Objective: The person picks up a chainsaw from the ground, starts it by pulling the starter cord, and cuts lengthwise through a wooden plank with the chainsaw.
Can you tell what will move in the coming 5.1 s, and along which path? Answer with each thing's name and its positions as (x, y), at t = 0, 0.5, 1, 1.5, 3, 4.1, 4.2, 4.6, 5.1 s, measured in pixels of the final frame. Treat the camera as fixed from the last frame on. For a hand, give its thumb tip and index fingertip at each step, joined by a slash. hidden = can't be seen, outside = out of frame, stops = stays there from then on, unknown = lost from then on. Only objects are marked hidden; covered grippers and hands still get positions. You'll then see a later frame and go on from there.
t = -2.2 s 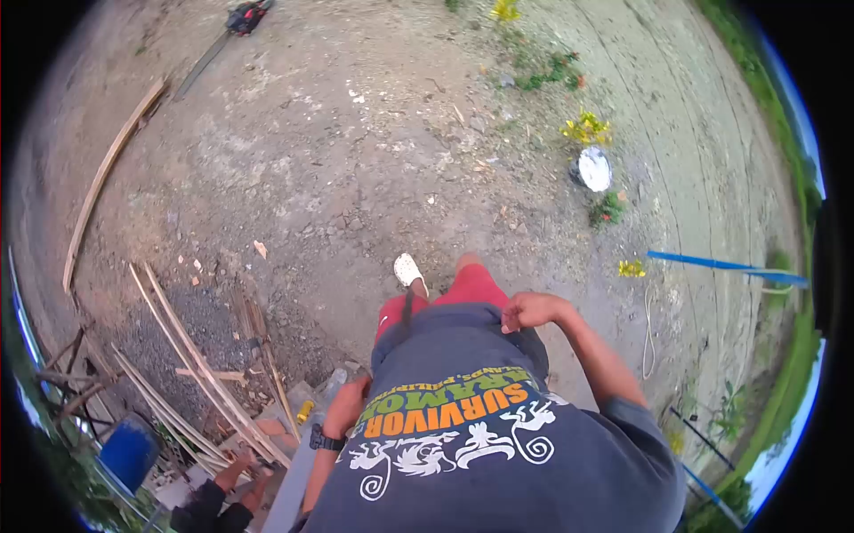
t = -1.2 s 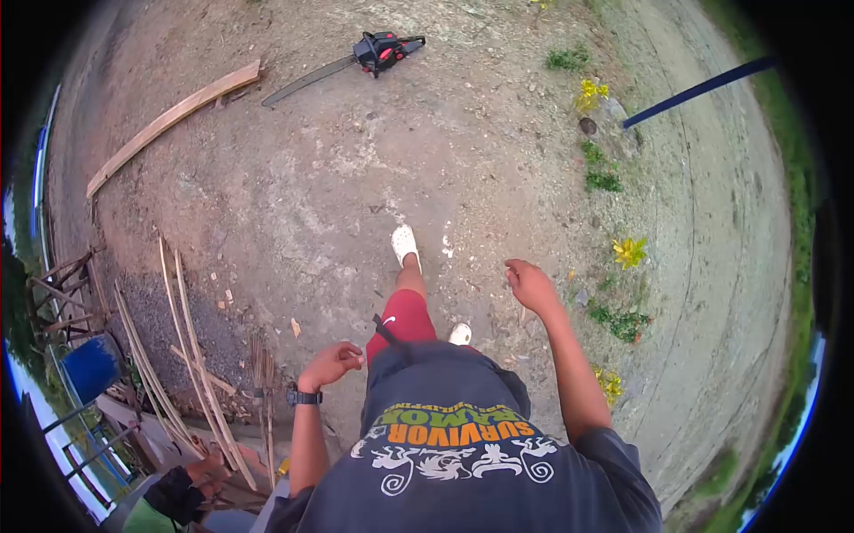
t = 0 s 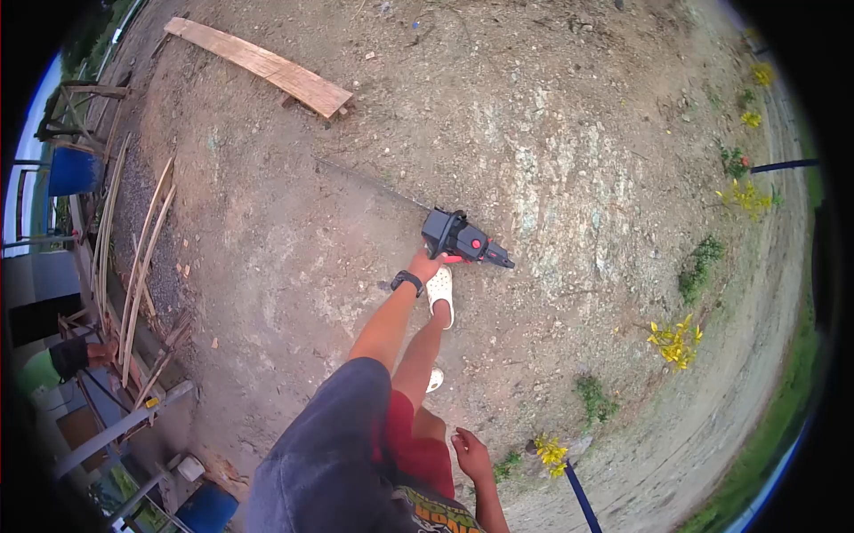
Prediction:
black and red chainsaw: (455, 236) (456, 242) (453, 259) (483, 285) (523, 272) (547, 243) (550, 240) (530, 226) (514, 220)
left hand: (446, 258)/(425, 251) (459, 228)/(448, 228) (430, 217)/(421, 220) (506, 239)/(485, 239) (561, 236)/(538, 227) (535, 173)/(527, 196) (536, 168)/(531, 191) (505, 161)/(506, 182) (484, 153)/(485, 175)
right hand: (453, 437)/(458, 429) (473, 348)/(474, 341) (411, 303)/(408, 276) (414, 320)/(419, 311) (513, 331)/(513, 332) (609, 278)/(605, 278) (608, 273)/(604, 273) (584, 248)/(582, 252) (565, 238)/(564, 244)

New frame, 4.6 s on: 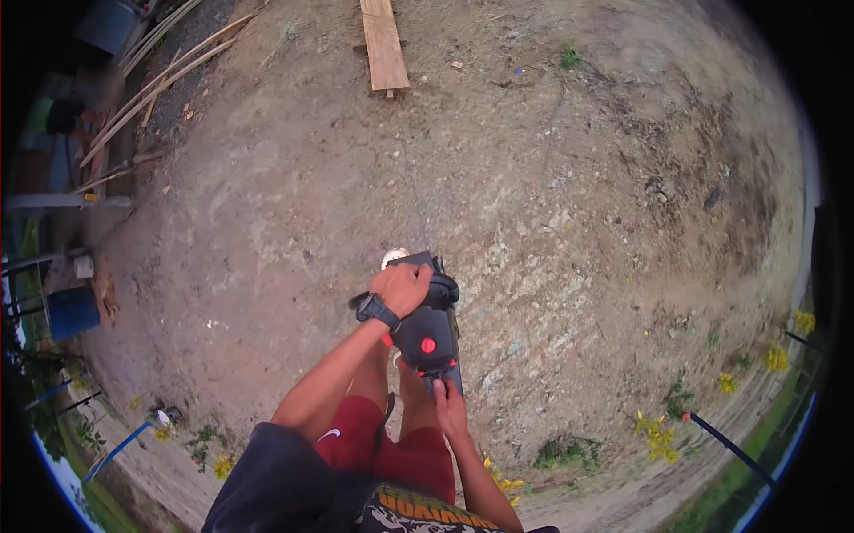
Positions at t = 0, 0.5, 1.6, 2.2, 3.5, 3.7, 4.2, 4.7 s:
black and red chainsaw: (424, 322) (417, 302) (413, 262) (408, 254) (409, 250) (409, 249) (408, 247) (406, 239)
left hand: (427, 268)/(417, 283) (418, 245)/(408, 262) (411, 206)/(403, 224) (405, 197)/(396, 215) (408, 193)/(398, 210) (409, 192)/(399, 210) (408, 189)/(399, 208) (405, 181)/(395, 199)
right hand: (438, 382)/(441, 379) (431, 360)/(434, 360) (429, 326)/(430, 333) (423, 317)/(425, 322) (423, 312)/(423, 318) (423, 312)/(424, 317) (424, 308)/(423, 315) (420, 298)/(419, 307)

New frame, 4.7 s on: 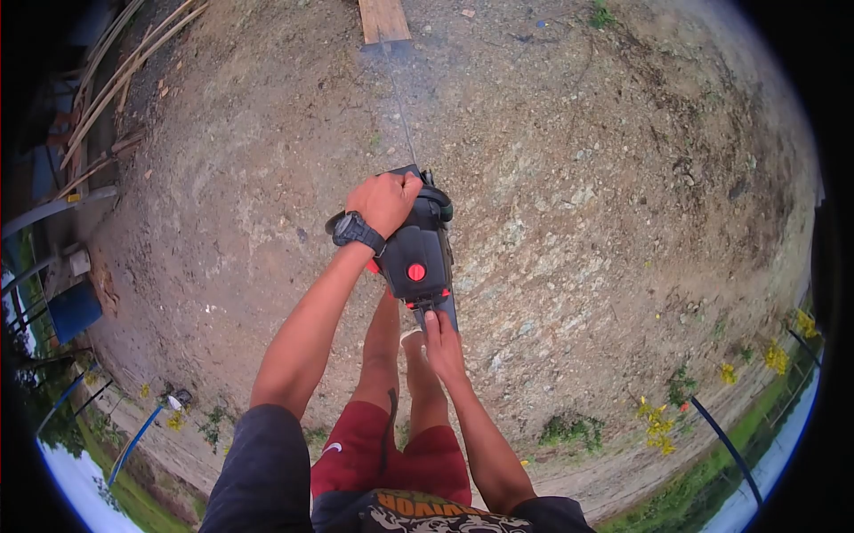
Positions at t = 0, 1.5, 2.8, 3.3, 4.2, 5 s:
black and red chainsaw: (414, 244) (409, 214) (401, 176) (399, 163) (393, 141) (388, 114)
left hand: (411, 174)/(399, 194) (406, 144)/(392, 164) (398, 105)/(384, 126) (397, 92)/(383, 115) (391, 70)/(376, 93) (387, 48)/(373, 71)
right hand: (432, 312)/(430, 316) (425, 287)/(423, 292) (419, 250)/(416, 258) (416, 237)/(413, 247) (409, 211)/(406, 223) (405, 187)/(403, 199)

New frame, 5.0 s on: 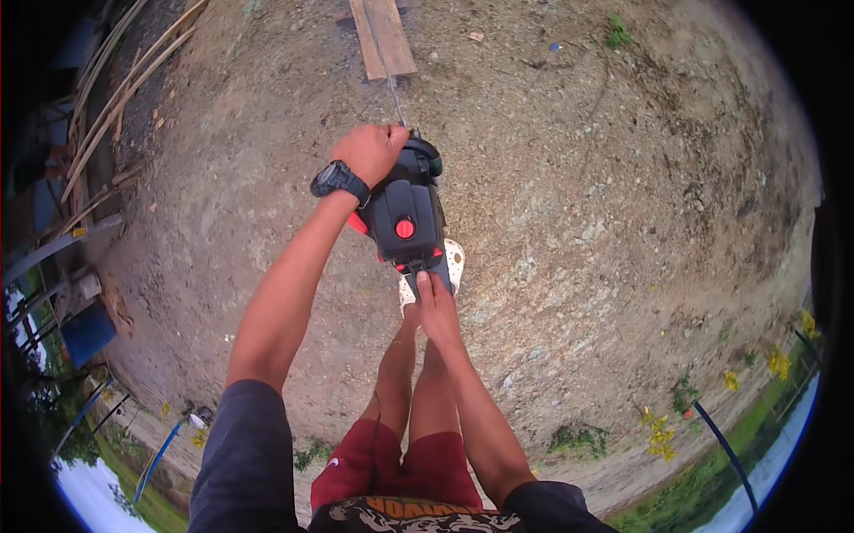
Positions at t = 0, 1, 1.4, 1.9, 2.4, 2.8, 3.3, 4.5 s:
black and red chainsaw: (403, 200) (398, 172) (393, 155) (385, 130) (379, 109) (376, 98) (373, 85) (363, 45)
left hand: (398, 126)/(384, 148) (393, 98)/(376, 120) (388, 82)/(371, 104) (380, 60)/(366, 82) (374, 41)/(358, 64) (371, 31)/(355, 54) (369, 20)/(354, 43) outside/(344, 12)
right hand: (424, 275)/(422, 278) (419, 245)/(416, 248) (413, 227)/(412, 233) (405, 203)/(404, 211) (399, 182)/(399, 192) (396, 167)/(396, 179) (393, 154)/(391, 171) (383, 105)/(384, 123)

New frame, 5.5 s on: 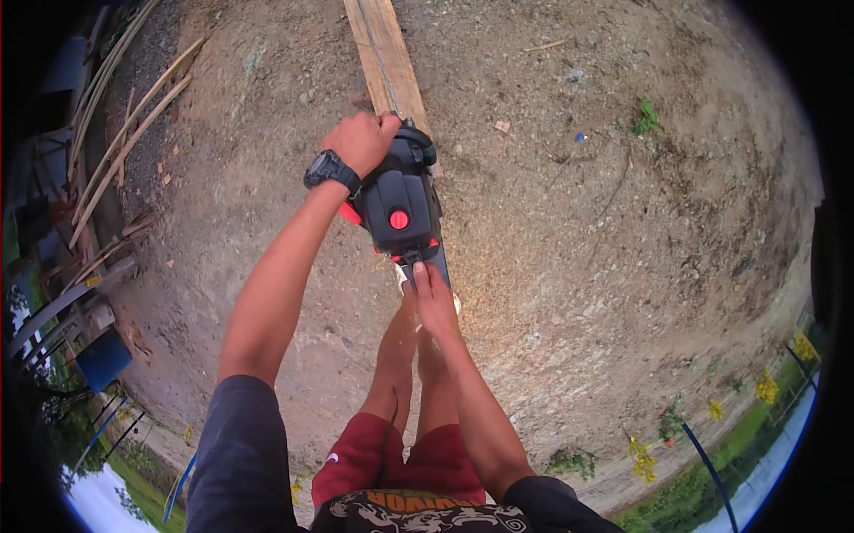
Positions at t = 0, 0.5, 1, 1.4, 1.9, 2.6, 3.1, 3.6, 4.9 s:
black and red chainsaw: (396, 191) (390, 171) (383, 149) (377, 129) (371, 111) (364, 91) (360, 73) (354, 55) (342, 20)
left hand: (390, 114)/(371, 137) (382, 95)/(366, 117) (374, 74)/(360, 96) (370, 57)/(355, 78) (366, 42)/(348, 66) (359, 25)/(343, 49) (354, 9)/(338, 33) outside/(335, 18) outside
right hand: (421, 264)/(417, 266) (414, 246)/(412, 250) (408, 222)/(407, 229) (399, 201)/(398, 211) (394, 181)/(392, 190) (386, 158)/(385, 172) (380, 139)/(381, 151) (374, 117)/(376, 130) (358, 75)/(359, 95)

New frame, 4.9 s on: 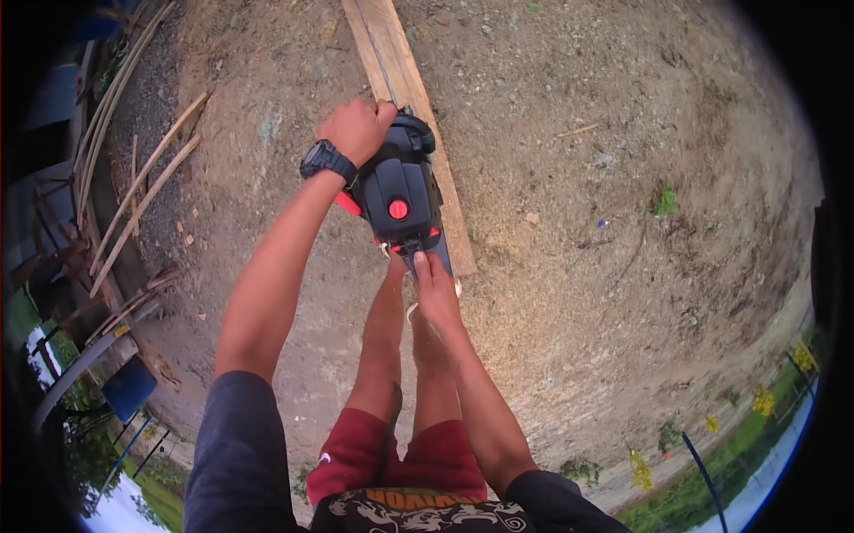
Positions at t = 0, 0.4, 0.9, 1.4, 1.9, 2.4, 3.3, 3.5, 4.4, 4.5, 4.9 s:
black and red chainsaw: (395, 180) (389, 159) (384, 139) (376, 120) (369, 104) (361, 86) (356, 56) (355, 53) (345, 25) (345, 24) (341, 11)
left hand: (385, 103)/(368, 123) (378, 82)/(362, 104) (372, 66)/(359, 87) (366, 49)/(352, 71) (360, 36)/(347, 58) (352, 20)/(340, 43) outside/(334, 17) outside/(332, 16) outside outside outside
right hand: (421, 254)/(418, 258) (415, 233)/(413, 238) (410, 214)/(409, 220) (403, 196)/(403, 203) (396, 176)/(396, 184) (388, 157)/(389, 170) (382, 123)/(384, 139) (379, 118)/(381, 133) (367, 81)/(369, 100) (366, 78)/(368, 97) (361, 62)/(364, 82)

